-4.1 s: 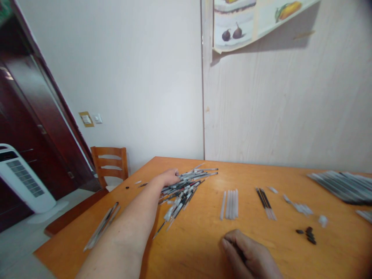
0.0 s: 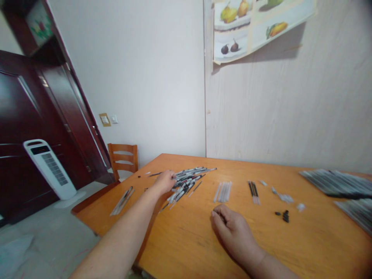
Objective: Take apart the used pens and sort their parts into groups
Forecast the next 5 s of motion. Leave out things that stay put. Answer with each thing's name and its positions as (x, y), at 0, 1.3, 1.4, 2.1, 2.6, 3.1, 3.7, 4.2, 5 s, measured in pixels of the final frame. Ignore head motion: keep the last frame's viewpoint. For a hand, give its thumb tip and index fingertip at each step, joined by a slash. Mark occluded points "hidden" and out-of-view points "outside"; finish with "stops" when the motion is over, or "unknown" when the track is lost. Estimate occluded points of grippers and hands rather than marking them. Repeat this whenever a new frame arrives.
clear pen barrel: hidden (246, 174) (247, 175) (241, 176) (227, 173) (238, 177) (254, 187) (260, 192) (251, 184)
translucent pen cap: hidden hidden hidden (253, 192) (301, 180) (298, 202) hidden hidden hidden
black pen end plug: hidden (242, 154) (242, 157) (230, 162) (217, 159) (235, 163) (265, 178) (283, 197) (272, 196)
left hand: (174, 181)/(176, 181) (248, 174)/(252, 174) (250, 175)/(253, 175) (244, 176)/(246, 179) (234, 173)/(234, 176) (246, 182)/(245, 187) (257, 196)/(256, 201) (257, 194)/(250, 182) (259, 185)/(259, 188)
right hand: (214, 214)/(216, 224) (252, 192)/(249, 199) (256, 193)/(252, 199) (253, 193)/(255, 202) (301, 186)/(292, 186) (306, 200)/(302, 202) (297, 188)/(289, 192) (283, 187)/(285, 203) (274, 192)/(271, 204)

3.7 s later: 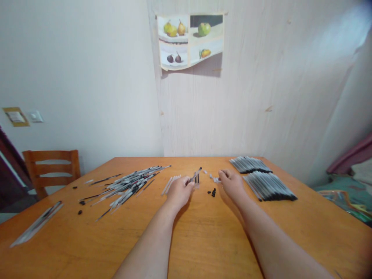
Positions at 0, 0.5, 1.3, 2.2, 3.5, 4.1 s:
clear pen barrel: (193, 177) (197, 180) (189, 174) (188, 175) (186, 177) (183, 178)
black pen end plug: (201, 168) (211, 180) (203, 181) (201, 182) (203, 184) (220, 189)
left hand: (195, 183)/(194, 188) (195, 182)/(190, 173) (194, 174)/(195, 177) (193, 173)/(193, 177) (190, 174)/(192, 179) (186, 174)/(188, 178)
right hand: (221, 172)/(218, 177) (211, 173)/(212, 185) (205, 177)/(202, 187) (201, 181)/(202, 187) (204, 184)/(206, 187) (222, 194)/(222, 194)

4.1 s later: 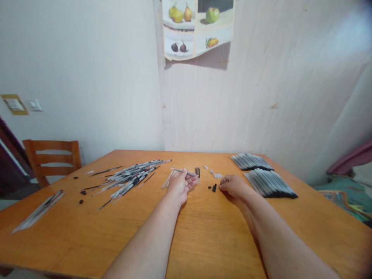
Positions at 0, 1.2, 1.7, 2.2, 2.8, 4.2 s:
clear pen barrel: (184, 172) (184, 171) (161, 166) (158, 164) (167, 164) hidden
black ink refill: hidden (200, 178) (204, 169) (203, 174) (200, 175) (199, 176)
left hand: (187, 169)/(189, 173) (187, 168)/(189, 172) (164, 163)/(165, 166) (166, 165)/(167, 166) (172, 167)/(171, 168) (165, 181)/(165, 181)
right hand: (222, 189)/(222, 190) (206, 179)/(208, 183) (215, 175)/(216, 180) (208, 179)/(210, 182) (203, 178)/(207, 184) (222, 170)/(222, 174)

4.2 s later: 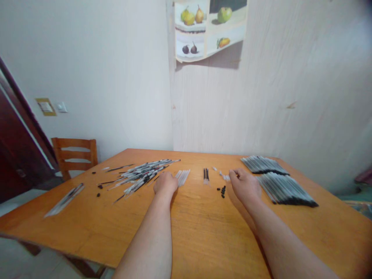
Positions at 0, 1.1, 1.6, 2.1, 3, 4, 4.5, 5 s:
clear pen barrel: hidden hidden hidden hidden hidden hidden (166, 155) (192, 162)
translucent pen cap: hidden hidden hidden hidden hidden hidden (169, 167) (200, 175)
black pen end plug: hidden hidden hidden hidden hidden hidden (162, 141) (184, 148)
left hand: (173, 180)/(174, 180) (153, 172)/(154, 171) (139, 168)/(141, 162) (144, 170)/(145, 166) (144, 168)/(145, 169) (145, 170)/(149, 170) (170, 162)/(170, 162) (198, 171)/(196, 169)
right hand: (232, 171)/(231, 176) (193, 199)/(197, 206) (194, 198)/(197, 206) (195, 198)/(198, 206) (196, 196)/(199, 204) (196, 194)/(199, 202) (198, 191)/(198, 197) unknown

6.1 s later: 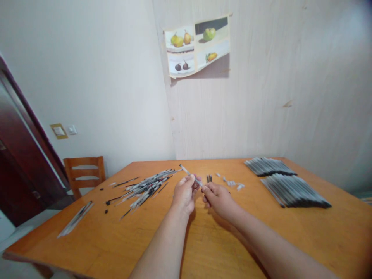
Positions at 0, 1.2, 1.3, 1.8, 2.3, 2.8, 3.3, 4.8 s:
clear pen barrel: (191, 176) (182, 174) (182, 174) (184, 175) (187, 175) (192, 174) (199, 179) (197, 178)
translucent pen cap: (201, 185) (245, 186) (245, 186) (242, 185) (246, 182) (248, 186) hidden hidden
black pen end plug: (180, 165) (174, 163) (174, 163) (176, 164) (182, 164) (190, 165) (203, 169) (211, 185)
left hand: (195, 174)/(195, 177) (189, 173)/(187, 177) (189, 173)/(187, 177) (190, 174)/(189, 179) (193, 177)/(192, 182) (196, 180)/(195, 186) (200, 186)/(201, 187) (204, 178)/(205, 182)
right hand: (203, 187)/(204, 197) (249, 190)/(249, 192) (250, 191)/(249, 193) (246, 191)/(242, 192) (249, 182)/(245, 179) (253, 184)/(250, 181) (238, 176)/(235, 178) (211, 184)/(213, 191)

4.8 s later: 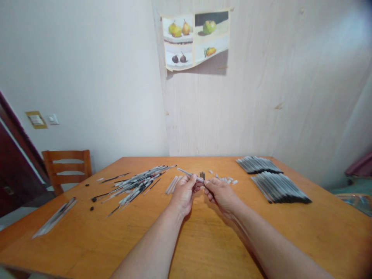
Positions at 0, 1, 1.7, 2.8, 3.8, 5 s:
clear pen barrel: (190, 174) (190, 175) (189, 178) (187, 179) (165, 171) (181, 176)
black pen end plug: (204, 181) hidden (205, 185) (225, 187) hidden hidden
left hand: (197, 175)/(198, 179) (197, 175)/(197, 180) (193, 176)/(194, 180) (191, 176)/(192, 180) (169, 168)/(170, 171) (180, 182)/(179, 183)

